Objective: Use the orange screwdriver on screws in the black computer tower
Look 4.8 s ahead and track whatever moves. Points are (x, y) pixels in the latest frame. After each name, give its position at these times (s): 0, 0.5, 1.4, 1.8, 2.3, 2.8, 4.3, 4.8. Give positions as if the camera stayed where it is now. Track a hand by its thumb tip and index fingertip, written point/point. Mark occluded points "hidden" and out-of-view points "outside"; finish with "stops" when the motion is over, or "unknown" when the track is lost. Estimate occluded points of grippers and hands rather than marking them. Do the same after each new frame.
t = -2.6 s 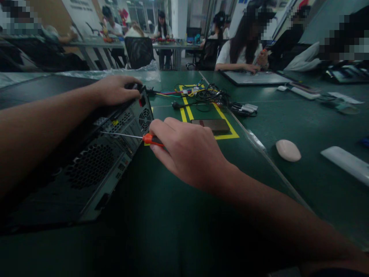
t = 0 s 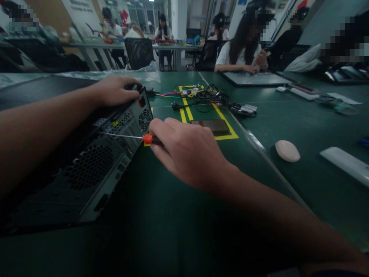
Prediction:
right hand: (160, 138)/(150, 132) (158, 141)/(152, 133) (158, 140)/(147, 132) (158, 140)/(151, 135) (156, 142)/(154, 137) (153, 142)/(157, 139) (157, 138)/(150, 136) (146, 144)/(152, 142)

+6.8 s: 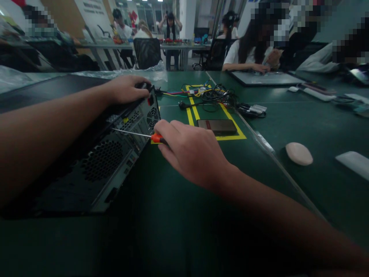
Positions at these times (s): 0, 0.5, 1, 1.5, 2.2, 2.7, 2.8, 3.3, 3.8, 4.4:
right hand: (162, 140)/(154, 130) (164, 137)/(155, 129) (164, 138)/(156, 130) (164, 139)/(161, 134) (156, 144)/(159, 138) (165, 137)/(156, 130) (166, 137)/(157, 131) (165, 137)/(160, 132) (155, 143)/(159, 134) (166, 136)/(157, 130)

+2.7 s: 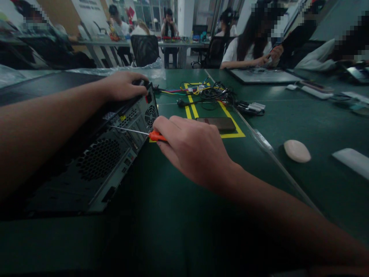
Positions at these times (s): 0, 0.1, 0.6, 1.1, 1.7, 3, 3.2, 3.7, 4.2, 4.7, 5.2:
right hand: (164, 135)/(154, 128) (164, 135)/(155, 129) (164, 136)/(158, 131) (154, 141)/(157, 132) (165, 134)/(156, 128) (165, 136)/(153, 128) (165, 136)/(155, 129) (166, 136)/(156, 128) (165, 136)/(156, 129) (164, 136)/(159, 132) (160, 140)/(155, 131)

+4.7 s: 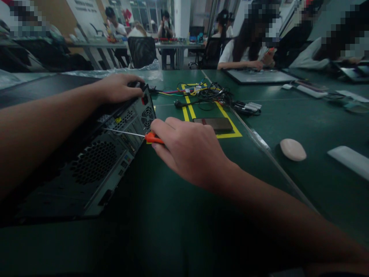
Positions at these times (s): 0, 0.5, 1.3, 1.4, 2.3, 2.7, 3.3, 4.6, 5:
orange-handled screwdriver: (149, 137) (149, 139) (150, 140) (149, 140) (149, 141) (142, 138) (132, 136) (142, 136) (140, 138)
right hand: (160, 137)/(155, 132) (156, 140)/(150, 131) (159, 138)/(154, 135) (159, 139)/(156, 137) (158, 138)/(150, 134) (156, 136)/(148, 130) (143, 129)/(140, 134) (156, 131)/(143, 124) (148, 139)/(148, 143)

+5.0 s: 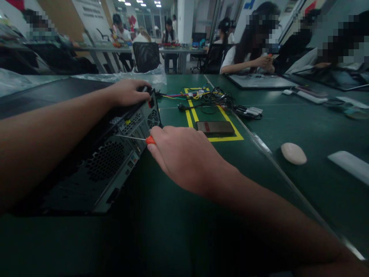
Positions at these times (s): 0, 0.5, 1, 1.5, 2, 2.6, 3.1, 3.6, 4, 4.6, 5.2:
orange-handled screwdriver: (149, 140) (145, 141) (149, 137) (146, 141) (156, 133) (159, 131) (159, 132) (157, 130) (161, 144) (159, 141) (159, 142)
right hand: (157, 140)/(156, 144) (151, 139)/(154, 146) (152, 136)/(158, 144) (156, 142)/(151, 135) (165, 136)/(163, 129) (166, 135)/(163, 124) (164, 136)/(162, 125) (165, 133)/(162, 127) (167, 151)/(167, 145) (162, 147)/(163, 141) (160, 147)/(160, 139)

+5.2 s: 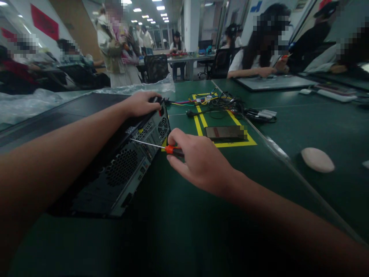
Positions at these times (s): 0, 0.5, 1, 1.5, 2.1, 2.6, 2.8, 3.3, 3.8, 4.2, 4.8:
right hand: (171, 155)/(170, 146) (172, 149)/(168, 144) (168, 151)/(169, 145) (167, 154)/(166, 143) (171, 148)/(167, 149) (167, 148)/(169, 150) (166, 144)/(171, 149) (174, 144)/(164, 140) (168, 146)/(171, 148) (173, 147)/(162, 139) (174, 144)/(165, 140)

